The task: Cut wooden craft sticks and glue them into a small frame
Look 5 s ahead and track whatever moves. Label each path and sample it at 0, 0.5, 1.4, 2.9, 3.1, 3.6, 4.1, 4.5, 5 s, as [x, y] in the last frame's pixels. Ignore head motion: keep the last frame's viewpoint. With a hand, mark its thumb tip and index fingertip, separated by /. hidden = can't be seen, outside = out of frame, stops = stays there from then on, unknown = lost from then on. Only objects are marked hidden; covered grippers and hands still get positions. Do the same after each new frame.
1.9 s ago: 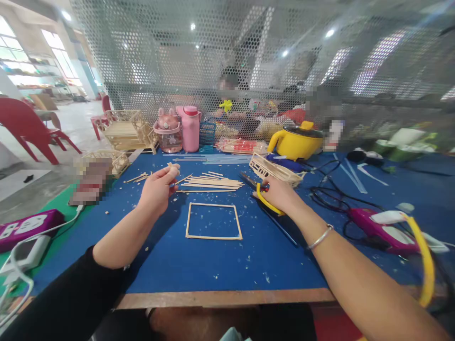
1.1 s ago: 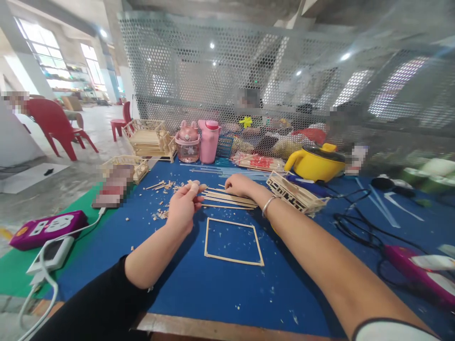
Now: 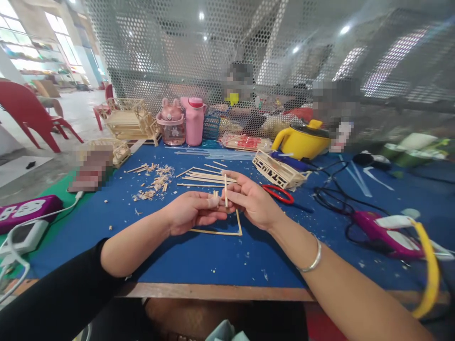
bunch of short wooden stick pieces: [215, 197] [217, 201] [219, 205] [217, 208] [224, 210] [225, 214] [223, 209] [229, 206] [228, 208]
thin wooden craft stick: [226, 190] [224, 195] [225, 195] [229, 196] [234, 195] [233, 199] [233, 195] stops
left hand: [223, 200]/[229, 204] [221, 204]/[227, 206] [228, 209]/[229, 215] [228, 213]/[226, 221] [230, 216]/[233, 220] [228, 214]/[234, 219] [229, 209]/[231, 213] [231, 215]/[232, 219] [230, 214]/[229, 223]
right hand: [225, 193]/[223, 173] [225, 190]/[226, 180] [224, 193]/[224, 185] [219, 206]/[217, 184] [224, 204]/[226, 183] [224, 208]/[224, 186] [223, 201]/[225, 183] [229, 196]/[232, 178] [226, 201]/[228, 181]

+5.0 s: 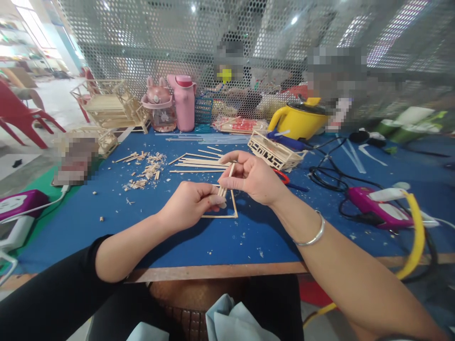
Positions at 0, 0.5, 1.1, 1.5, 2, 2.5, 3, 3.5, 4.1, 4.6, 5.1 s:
blue handled cutting pliers: [296, 188] [296, 188] [296, 188] [296, 188] [296, 188] [296, 188] [296, 188] [296, 188] [296, 188] [283, 186] [285, 185]
bunch of short wooden stick pieces: [222, 191] [221, 193] [211, 181] [211, 182] [197, 167] [200, 166] [204, 173] [208, 177] [198, 167] stops
thin wooden craft stick: [230, 176] [227, 179] [213, 172] [215, 170] [193, 156] [193, 153] [201, 160] [206, 163] [196, 155] stops
left hand: [224, 196]/[223, 206] [231, 197]/[233, 185] [226, 181]/[224, 181] [227, 188]/[222, 192] [207, 167]/[209, 167] [206, 164]/[212, 163] [215, 172]/[222, 172] [217, 175]/[221, 176] [210, 167]/[209, 168] [210, 171]/[210, 171] [207, 169]/[210, 170]
right hand: [219, 184]/[221, 163] [217, 190]/[217, 169] [228, 170]/[221, 170] [215, 182]/[206, 179] [236, 160]/[230, 146] [207, 179]/[210, 185] [213, 181]/[215, 175] [211, 186]/[215, 181] [283, 199]/[300, 209] [305, 190]/[301, 190] unknown

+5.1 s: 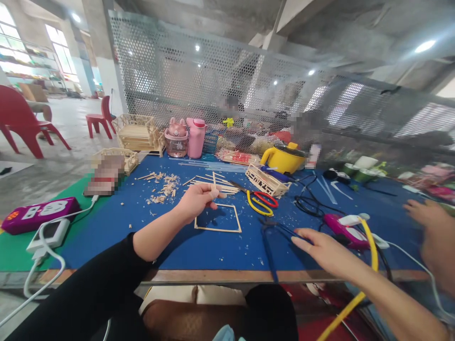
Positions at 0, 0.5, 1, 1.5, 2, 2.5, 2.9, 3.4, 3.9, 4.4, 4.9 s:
blue handled cutting pliers: [282, 206] [284, 203] [281, 184] [272, 178] [264, 180] [258, 205] [251, 208] [251, 211] [249, 213] [243, 202] [258, 208]
bunch of short wooden stick pieces: [215, 190] [234, 209] [242, 212] [237, 207] [243, 216] [228, 204] [230, 208] [231, 209] [229, 209] [225, 200] [226, 203]
thin wooden craft stick: [214, 181] [234, 199] [242, 201] [239, 200] [246, 206] [231, 198] [235, 199] [236, 199] [234, 201] hidden hidden
left hand: [223, 191]/[223, 192] [240, 211]/[242, 212] [250, 216]/[254, 218] [244, 210]/[249, 213] [251, 218]/[254, 222] [239, 208]/[236, 210] [237, 211]/[236, 219] [242, 214]/[237, 220] [234, 213]/[233, 221] [228, 203]/[228, 212] [232, 202]/[232, 206]

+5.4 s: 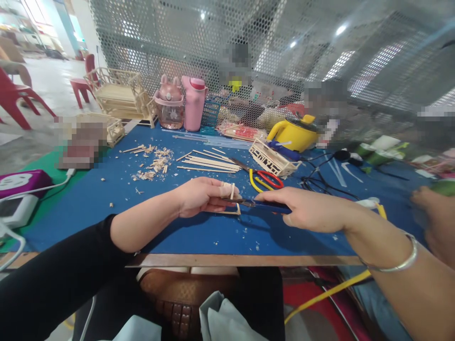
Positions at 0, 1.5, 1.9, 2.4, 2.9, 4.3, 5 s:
blue handled cutting pliers: [263, 204] [299, 198] [299, 198] [299, 198] [299, 198] [299, 198] [274, 208]
bunch of short wooden stick pieces: [231, 192] [222, 171] [224, 179] [227, 187] [226, 186] [218, 175] [216, 175]
left hand: [240, 188]/[240, 193] [231, 174]/[231, 180] [230, 180]/[232, 183] [235, 188]/[235, 192] [238, 190]/[234, 192] [227, 178]/[227, 177] [225, 178]/[226, 177]
right hand: [288, 217]/[253, 207] [226, 181]/[219, 172] [229, 176]/[226, 177] [233, 179]/[229, 183] [235, 177]/[228, 180] [260, 179]/[255, 175] [280, 221]/[275, 194]

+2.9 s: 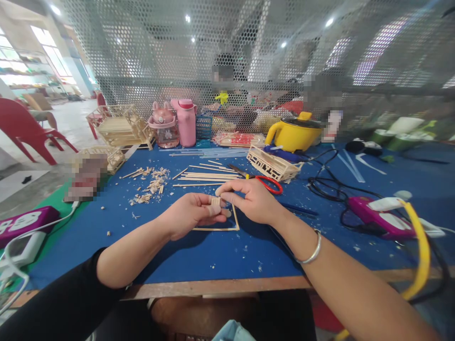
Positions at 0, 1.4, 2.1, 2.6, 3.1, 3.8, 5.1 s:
blue handled cutting pliers: [294, 209] [294, 209] [274, 220] [259, 195] [233, 197] [235, 196] [226, 192]
bunch of short wooden stick pieces: [215, 203] [206, 192] [205, 192] [206, 195] [207, 200] [209, 199] [207, 193]
left hand: [226, 207]/[226, 208] [216, 195]/[217, 193] [213, 195]/[215, 193] [215, 197]/[217, 195] [220, 203]/[214, 205] [220, 203]/[220, 209] [217, 189]/[213, 204]
right hand: [223, 193]/[217, 196] [251, 191]/[247, 186] [284, 234]/[276, 203] [270, 214]/[261, 210] [263, 214]/[234, 189] [265, 208]/[235, 186] [243, 210]/[226, 199]

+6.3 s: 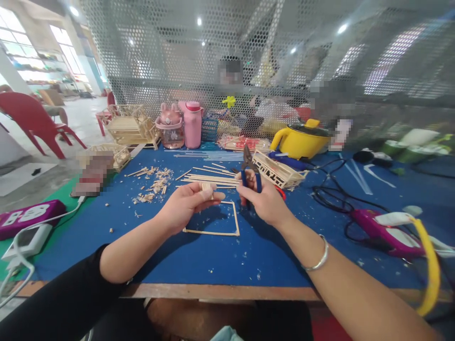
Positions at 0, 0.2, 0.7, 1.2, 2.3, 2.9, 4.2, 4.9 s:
blue handled cutting pliers: [249, 170] [252, 171] [251, 176] [248, 180] [247, 186] [250, 174] [236, 197] [242, 181]
bunch of short wooden stick pieces: [208, 188] [228, 193] [230, 207] [233, 214] [237, 220] [206, 181] [221, 198] [210, 186]
left hand: [217, 188]/[217, 186] [238, 197]/[228, 172] [242, 212]/[226, 176] unknown
right hand: [238, 186]/[238, 180] [238, 188]/[239, 179] [231, 201]/[236, 185] [230, 203]/[230, 188] [233, 207]/[226, 193] [231, 196]/[235, 187] [220, 210]/[222, 189] [239, 195]/[235, 191]

